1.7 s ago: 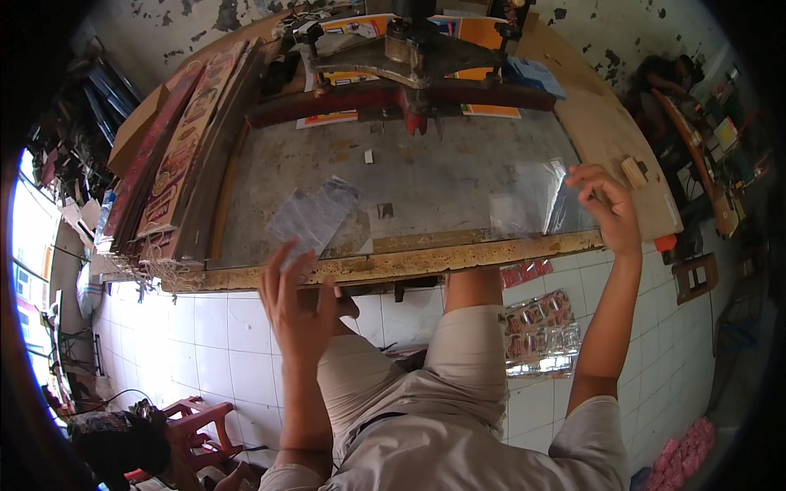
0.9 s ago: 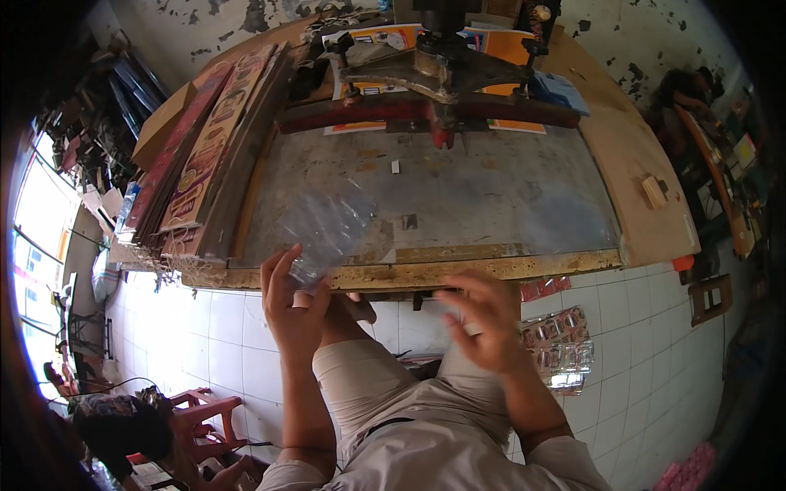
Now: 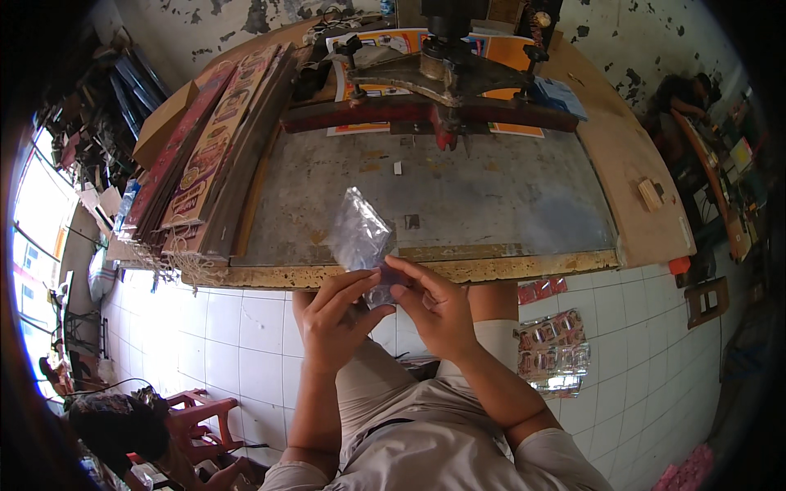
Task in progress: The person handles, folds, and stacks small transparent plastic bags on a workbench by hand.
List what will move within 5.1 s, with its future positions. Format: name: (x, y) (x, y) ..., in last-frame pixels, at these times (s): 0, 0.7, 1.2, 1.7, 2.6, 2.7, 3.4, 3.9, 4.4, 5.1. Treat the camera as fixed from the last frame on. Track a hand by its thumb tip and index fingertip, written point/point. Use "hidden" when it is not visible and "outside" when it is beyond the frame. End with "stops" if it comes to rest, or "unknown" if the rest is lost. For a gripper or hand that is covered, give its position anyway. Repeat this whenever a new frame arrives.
bunch of clear plastic bags: (365, 243) (420, 243) (417, 283) (417, 285) (440, 314) (439, 315) (439, 314) (434, 313) stops
left hand: (384, 313)/(372, 279) (353, 267)/(340, 249) (457, 353)/(439, 336) (439, 340)/(434, 338) (433, 358)/(425, 349) (433, 359)/(425, 350) (432, 362)/(428, 349) (433, 351)/(427, 345) (438, 359)/(428, 346) (437, 357)/(431, 348)
right hand: (389, 301)/(390, 261) (464, 291)/(464, 258) (447, 364)/(448, 323) (468, 341)/(459, 314) (444, 359)/(443, 335) (442, 359)/(443, 335) (443, 361)/(445, 334) (454, 360)/(445, 332) (445, 371)/(440, 337) (445, 369)/(442, 337)

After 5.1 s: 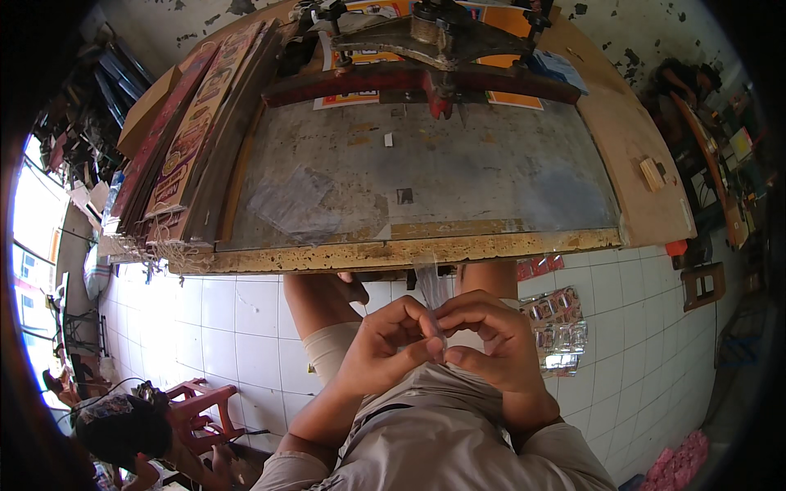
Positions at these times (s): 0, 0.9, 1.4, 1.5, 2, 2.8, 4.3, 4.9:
bunch of clear plastic bags: (430, 297) (430, 295) (424, 293) (424, 293) (423, 301) (416, 321) (388, 316) (387, 326)
clear plastic bag: hidden hidden hidden hidden hidden (438, 294) (503, 263) (564, 202)
left hand: (436, 343)/(429, 333) (438, 341)/(428, 336) (440, 343)/(425, 338) (437, 344)/(424, 341) (424, 347)/(415, 348) (405, 341)/(393, 342) (340, 348)/(336, 349) (367, 351)/(356, 353)
right hand: (444, 355)/(441, 322) (442, 356)/(440, 325) (451, 337)/(442, 323) (452, 338)/(442, 324) (449, 330)/(447, 321) (477, 304)/(464, 296) (566, 254)/(562, 242) (617, 208)/(630, 194)

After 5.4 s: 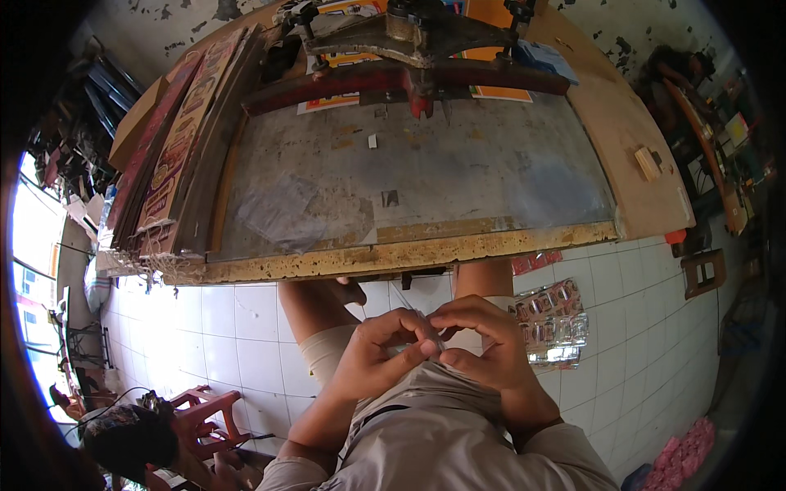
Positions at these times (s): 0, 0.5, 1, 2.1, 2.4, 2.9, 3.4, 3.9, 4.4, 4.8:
bunch of clear plastic bags: (418, 317) (402, 307) (398, 304) (392, 301) (392, 301) (389, 301) (389, 302) (393, 305) (404, 311) (400, 306)
left hand: (430, 345)/(428, 341) (428, 342)/(424, 340) (425, 336)/(419, 336) (425, 335)/(416, 334) (424, 332)/(415, 333) (423, 334)/(412, 333) (425, 338)/(415, 337) (424, 342)/(415, 341) (417, 339)/(410, 337) (417, 333)/(410, 332)
right hand: (438, 358)/(436, 321) (435, 354)/(430, 314) (434, 346)/(429, 311) (435, 345)/(426, 316) (438, 343)/(426, 314) (438, 345)/(425, 315) (438, 337)/(426, 320) stops

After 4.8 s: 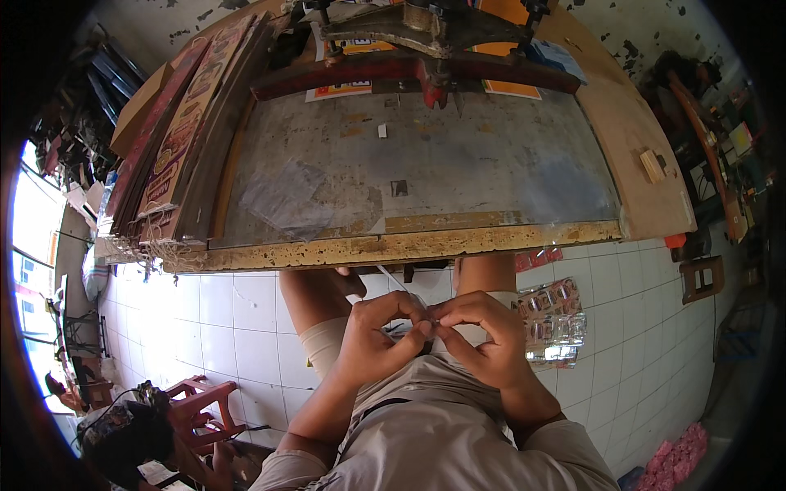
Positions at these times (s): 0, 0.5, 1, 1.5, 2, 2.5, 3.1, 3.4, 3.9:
bunch of clear plastic bags: (408, 297) (411, 297) (409, 318) (419, 309) (417, 302) (407, 325) (419, 292) (422, 297) (420, 299)
small stack of clear plastic bags: hidden hidden (479, 293) (485, 295) (457, 307) (536, 266) (461, 308) stops
left hand: (424, 325)/(417, 324) (425, 325)/(417, 322) (388, 337)/(381, 338) (405, 331)/(401, 332) (431, 330)/(427, 324) (388, 331)/(381, 332) (437, 329)/(435, 326) (436, 331)/(434, 326) (431, 333)/(426, 330)
right hand: (444, 330)/(443, 315) (441, 329)/(437, 314) (525, 284)/(523, 275) (499, 315)/(503, 297) (449, 328)/(445, 307) (591, 263)/(592, 256) (444, 344)/(449, 310) (443, 351)/(448, 311) (449, 344)/(445, 313)

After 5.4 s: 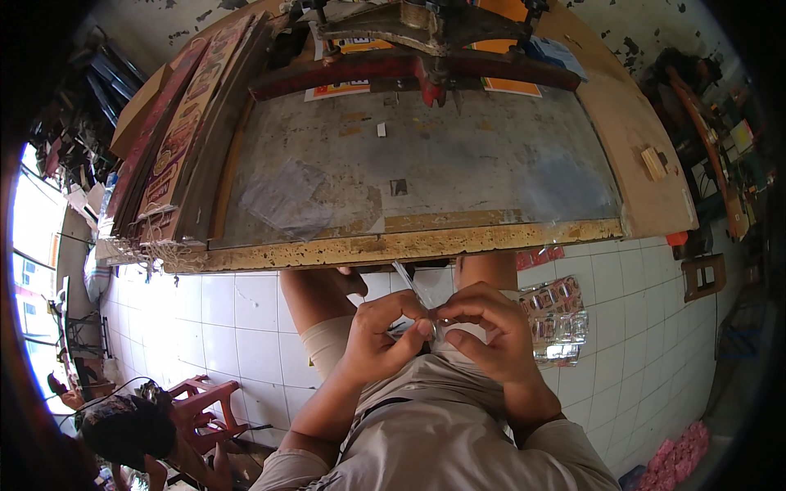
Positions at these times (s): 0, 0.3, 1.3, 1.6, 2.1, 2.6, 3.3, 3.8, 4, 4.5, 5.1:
bunch of clear plastic bags: (418, 295) (418, 295) (415, 318) (348, 314) (428, 303) (434, 296) (425, 295) (344, 309) (371, 314) (438, 313) (430, 305)
small stack of clear plastic bags: (457, 307) (458, 307) (462, 294) (541, 289) (471, 287) (460, 290) (442, 283) (572, 181) (563, 188) stops
left hand: (427, 323)/(421, 326) (433, 323)/(426, 322) (394, 332)/(387, 337) (289, 308)/(313, 317) (427, 324)/(425, 327) (439, 322)/(438, 325) (433, 325)/(429, 323) (307, 310)/(317, 317) (341, 321)/(344, 325) (432, 325)/(434, 322) (436, 323)/(435, 317)
right hand: (445, 340)/(443, 310) (446, 334)/(445, 312) (509, 295)/(514, 282) (588, 265)/(592, 255) (495, 307)/(502, 295) (494, 300)/(491, 291) (471, 312)/(473, 298) (622, 190)/(626, 177) (617, 183)/(630, 170) (452, 340)/(452, 310) (453, 327)/(445, 303)

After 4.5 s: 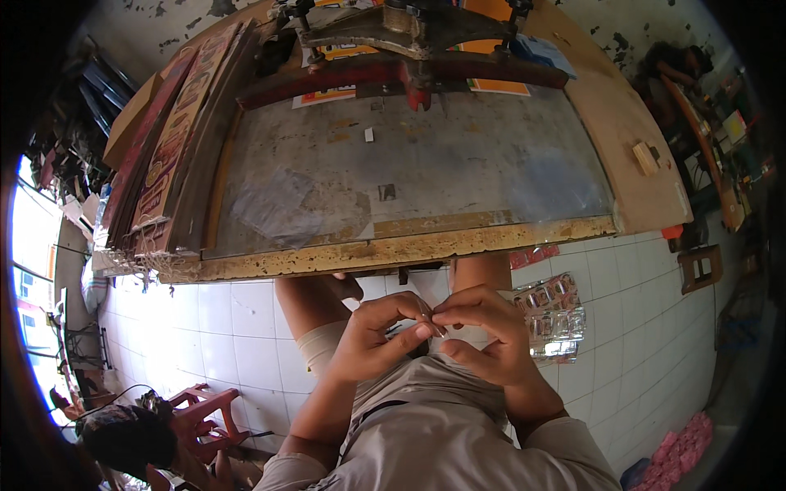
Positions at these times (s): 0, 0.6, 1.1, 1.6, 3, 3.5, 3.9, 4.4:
bunch of clear plastic bags: (430, 317) (422, 309) (414, 295) (411, 293) (423, 302) (559, 187) stops
bunch of clear plastic bags: (278, 206) (278, 206) (278, 206) (278, 206) (278, 206) (278, 206) (288, 221) (368, 235)
left hand: (425, 329)/(427, 326) (429, 327)/(428, 321) (435, 330)/(429, 317) (434, 328)/(427, 320) (427, 341)/(424, 330) (294, 250)/(291, 228) (300, 254)/(296, 249) (420, 309)/(410, 289)
right hand: (445, 344)/(444, 314) (446, 331)/(438, 307) (446, 325)/(436, 302) (444, 329)/(435, 305) (468, 313)/(463, 295) (603, 212)/(628, 195) (484, 292)/(497, 262) (426, 299)/(408, 277)

